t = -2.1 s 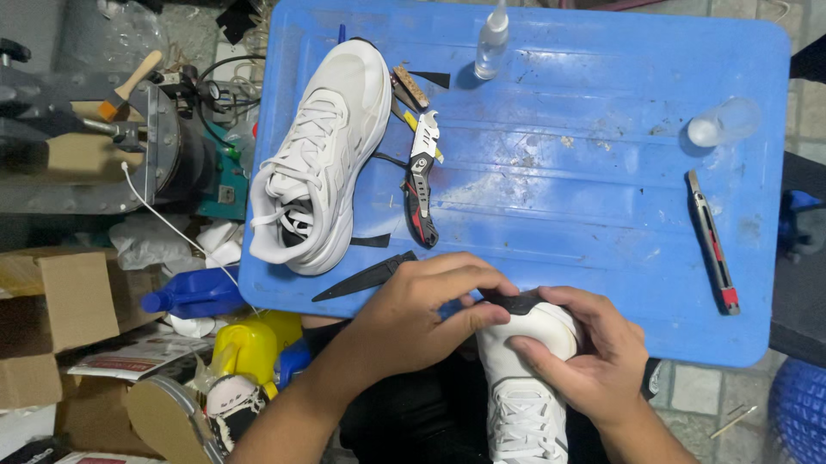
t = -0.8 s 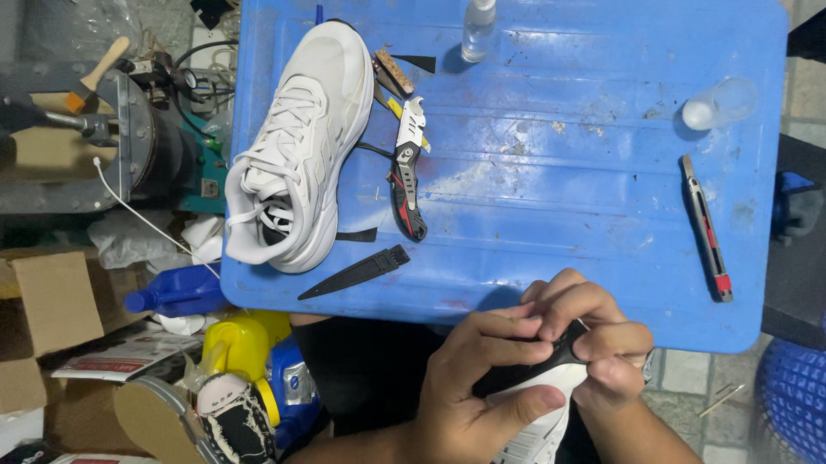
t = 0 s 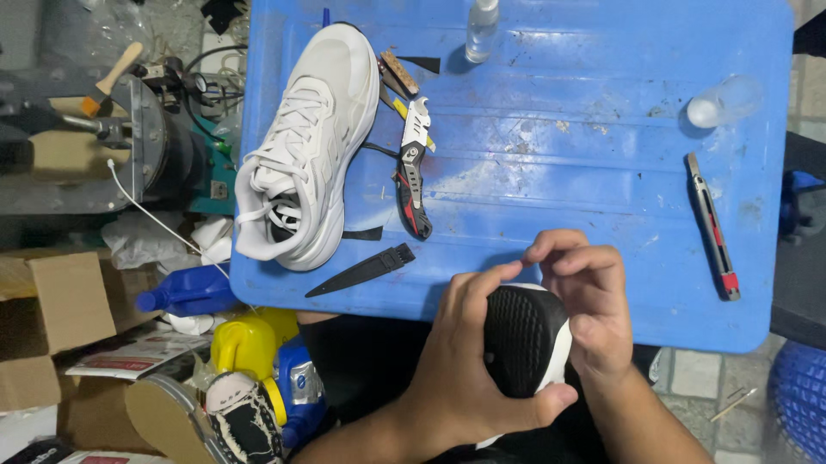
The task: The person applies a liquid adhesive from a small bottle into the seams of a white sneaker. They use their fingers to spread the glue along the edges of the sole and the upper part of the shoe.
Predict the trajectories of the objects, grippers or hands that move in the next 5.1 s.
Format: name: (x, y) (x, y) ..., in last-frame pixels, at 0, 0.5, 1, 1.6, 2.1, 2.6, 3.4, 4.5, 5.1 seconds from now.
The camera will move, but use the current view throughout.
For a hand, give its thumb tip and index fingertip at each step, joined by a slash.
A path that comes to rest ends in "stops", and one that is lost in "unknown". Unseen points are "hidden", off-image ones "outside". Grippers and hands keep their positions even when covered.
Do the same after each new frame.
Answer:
white sneaker with black sole: (523, 354) (519, 345) (521, 353) (505, 335) (528, 313) (520, 316) (526, 348) (511, 340) (515, 317)
left hand: (563, 399)/(503, 274) (585, 410)/(494, 267) (498, 276)/(509, 250) (458, 231)/(487, 227) (545, 337)/(493, 197) (513, 284)/(507, 190) (479, 266)/(501, 226) (543, 288)/(500, 222) (547, 337)/(467, 259)
right hand: (578, 324)/(562, 269) (572, 307)/(554, 280) (583, 251)/(555, 232) (574, 289)/(530, 234) (571, 298)/(548, 243) (521, 319)/(517, 246) (548, 323)/(557, 262) (557, 303)/(566, 259) (570, 253)/(589, 227)

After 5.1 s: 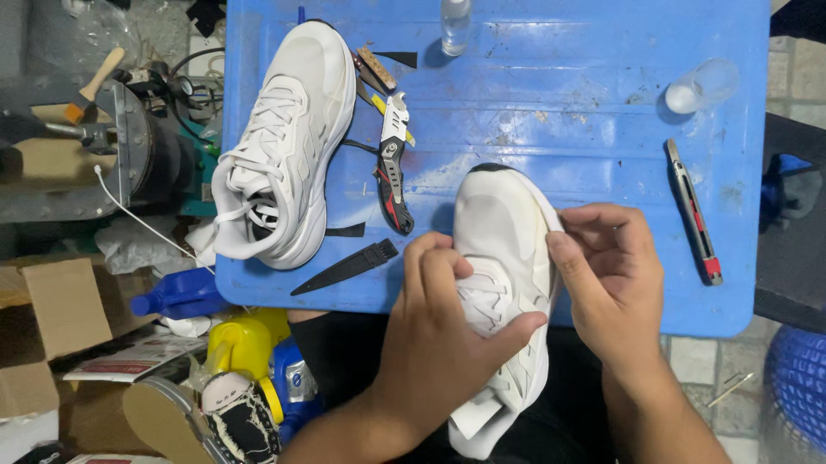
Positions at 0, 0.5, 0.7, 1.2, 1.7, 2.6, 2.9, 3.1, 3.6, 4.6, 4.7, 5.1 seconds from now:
white sneaker with black sole: (503, 307) (499, 299) (503, 294) (479, 249) (467, 246) (473, 232) (480, 227) (478, 229) (478, 228) (467, 235) stops
small clear glue bottle with nozzle: (454, 24) (454, 24) (454, 24) (454, 24) (459, 12) (585, 247) (578, 241) (581, 238) (581, 238) (590, 243) (586, 232) (596, 232)
left hand: (534, 325)/(453, 250) (509, 292)/(457, 250) (522, 291)/(474, 240) (475, 286)/(429, 203) (451, 303)/(428, 224) (496, 221)/(434, 185) (502, 211)/(432, 188) (502, 208)/(436, 190) (502, 209)/(434, 190) (599, 236)/(564, 216) (586, 265)/(521, 226) (516, 114)/(477, 105)
right hand: (559, 241)/(576, 215) (537, 283)/(526, 228) (548, 285)/(539, 234) (589, 201)/(607, 199) (435, 40)/outside (568, 265)/(581, 227) (568, 260)/(576, 224) (568, 259)/(576, 223) (567, 257)/(573, 221) (563, 259)/(582, 215) (566, 258)/(592, 214) (570, 248)/(589, 209)

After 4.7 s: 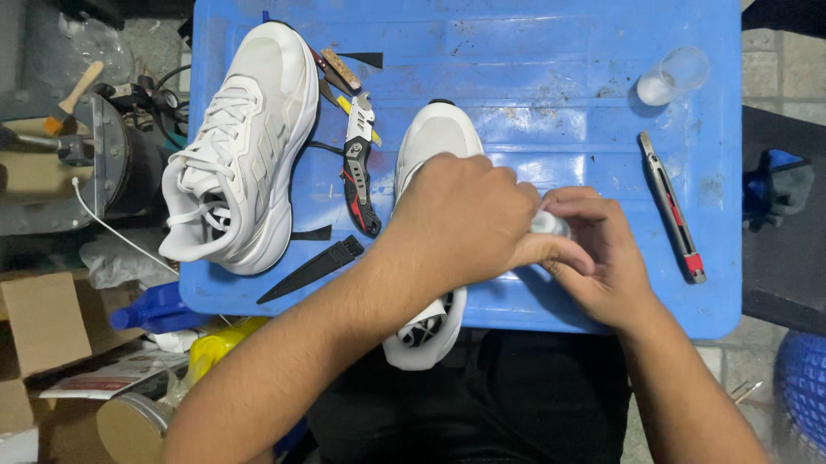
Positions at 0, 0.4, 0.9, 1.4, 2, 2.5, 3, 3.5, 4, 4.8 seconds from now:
left hand: (552, 263)/(489, 225) (474, 111)/(437, 104) (430, 103)/(391, 82) (473, 222)/(422, 114) (469, 220)/(424, 120) (469, 219)/(427, 122) stops
right hand: (538, 257)/(560, 211) (541, 247)/(556, 206) (540, 250)/(553, 211) (537, 250)/(543, 216) (535, 255)/(539, 222) (535, 256)/(537, 223) stops

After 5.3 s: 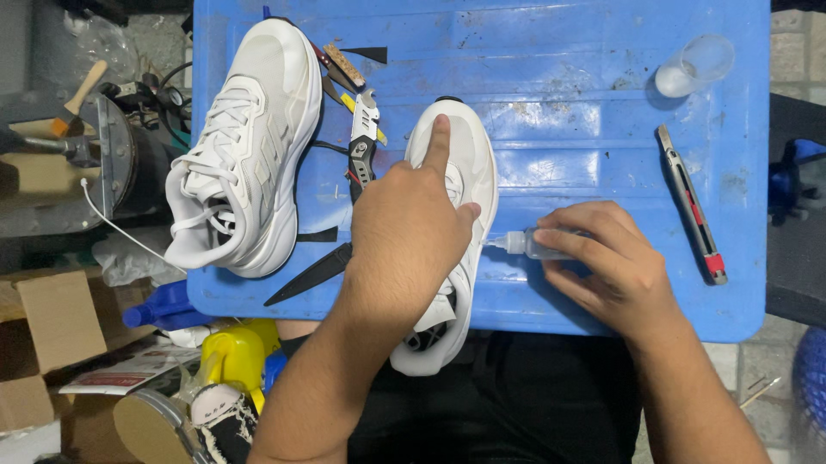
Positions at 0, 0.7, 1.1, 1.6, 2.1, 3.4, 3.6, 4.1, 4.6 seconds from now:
white sneaker with black sole: (447, 235) (447, 233) (448, 234) (447, 234) (447, 233) (438, 255) (439, 255) (476, 276) (477, 276)
small clear glue bottle with nozzle: (543, 244) (556, 249) (546, 255) (545, 260) (543, 262) (570, 235) (567, 229) (548, 178) (525, 191)
black, red and silver folding knife: (361, 157) (361, 157) (361, 157) (361, 157) (361, 157) (361, 157) (361, 157) (349, 169) (359, 166)
left hand: (472, 212)/(432, 116) (478, 233)/(392, 139) (471, 231)/(402, 144) (471, 228)/(402, 142) (472, 228)/(406, 138) (356, 238)/(438, 166) (423, 237)/(476, 221) (435, 279)/(476, 228) (443, 265)/(468, 242)
right hand: (543, 265)/(540, 233) (547, 269)/(554, 227) (540, 270)/(542, 233) (539, 274)/(540, 235) (540, 278)/(538, 240) (554, 256)/(565, 212) (555, 253)/(556, 207) (545, 205)/(538, 157) (538, 203)/(516, 168)

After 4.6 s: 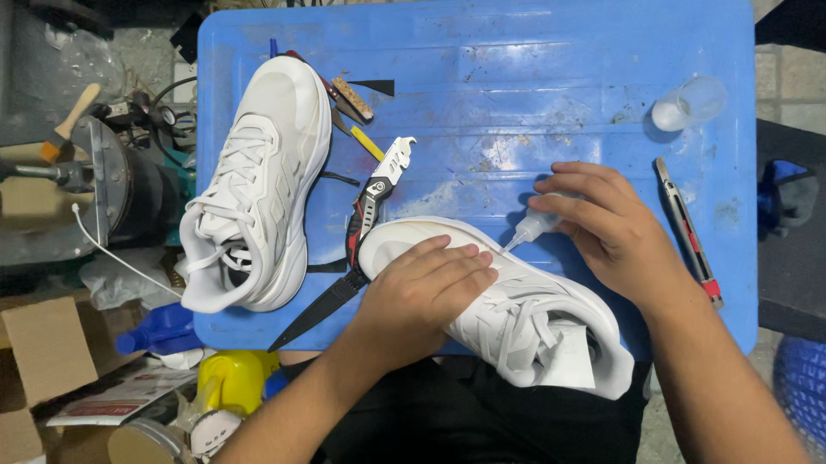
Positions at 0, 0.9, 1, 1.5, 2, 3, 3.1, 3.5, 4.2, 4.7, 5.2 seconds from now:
small clear glue bottle with nozzle: (539, 222) (534, 214) (533, 214) (539, 219) (544, 223) (549, 228) (548, 228) (551, 231) (557, 233) (567, 234) (573, 236)
left hand: (462, 294)/(487, 274) (474, 292)/(488, 270) (474, 292)/(488, 270) (475, 292)/(487, 274) (470, 285)/(495, 260) (513, 310)/(522, 291) (513, 310)/(522, 291) (513, 310)/(520, 293) (515, 312)/(520, 298) stops
right hand: (551, 232)/(532, 202) (547, 216)/(526, 196) (546, 215)/(526, 194) (550, 219)/(530, 201) (556, 227)/(537, 205) (560, 226)/(537, 210) (560, 226)/(538, 210) (561, 227)/(540, 214) (570, 230)/(548, 217) (579, 229)/(554, 218) (582, 232)/(560, 221)

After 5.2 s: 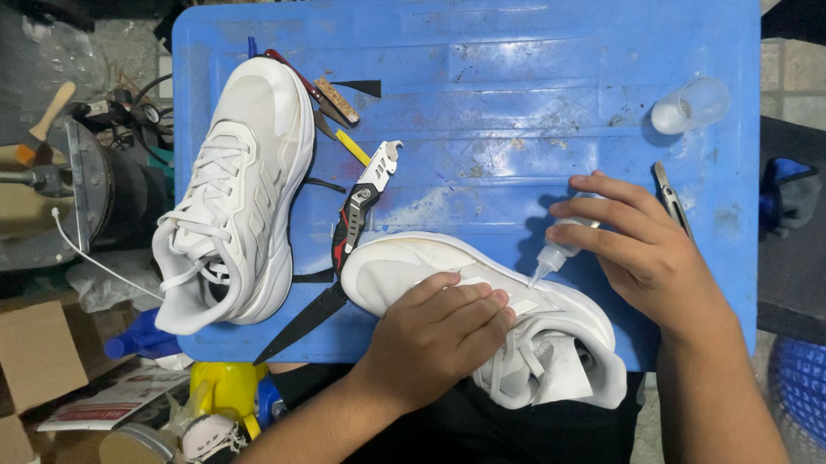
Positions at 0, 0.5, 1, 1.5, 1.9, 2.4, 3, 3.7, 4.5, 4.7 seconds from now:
small clear glue bottle with nozzle: (564, 244) (531, 232) (517, 230) (518, 232) (517, 233) (518, 234) (517, 235) (563, 220) (561, 254) (564, 256)
left hand: (502, 328)/(507, 316) (448, 319)/(474, 263) (456, 313)/(470, 283) (461, 315)/(471, 286) (455, 311)/(469, 289) (451, 309)/(468, 290) (451, 308)/(465, 291) (497, 377)/(539, 284) (519, 351)/(527, 329) (520, 351)/(528, 329)
right hand: (573, 239)/(550, 228) (543, 236)/(527, 209) (535, 228)/(506, 210) (541, 224)/(509, 212) (542, 226)/(509, 214) (540, 226)/(507, 214) (536, 227)/(507, 213) (574, 231)/(565, 195) (571, 249)/(549, 238) (573, 248)/(553, 239)

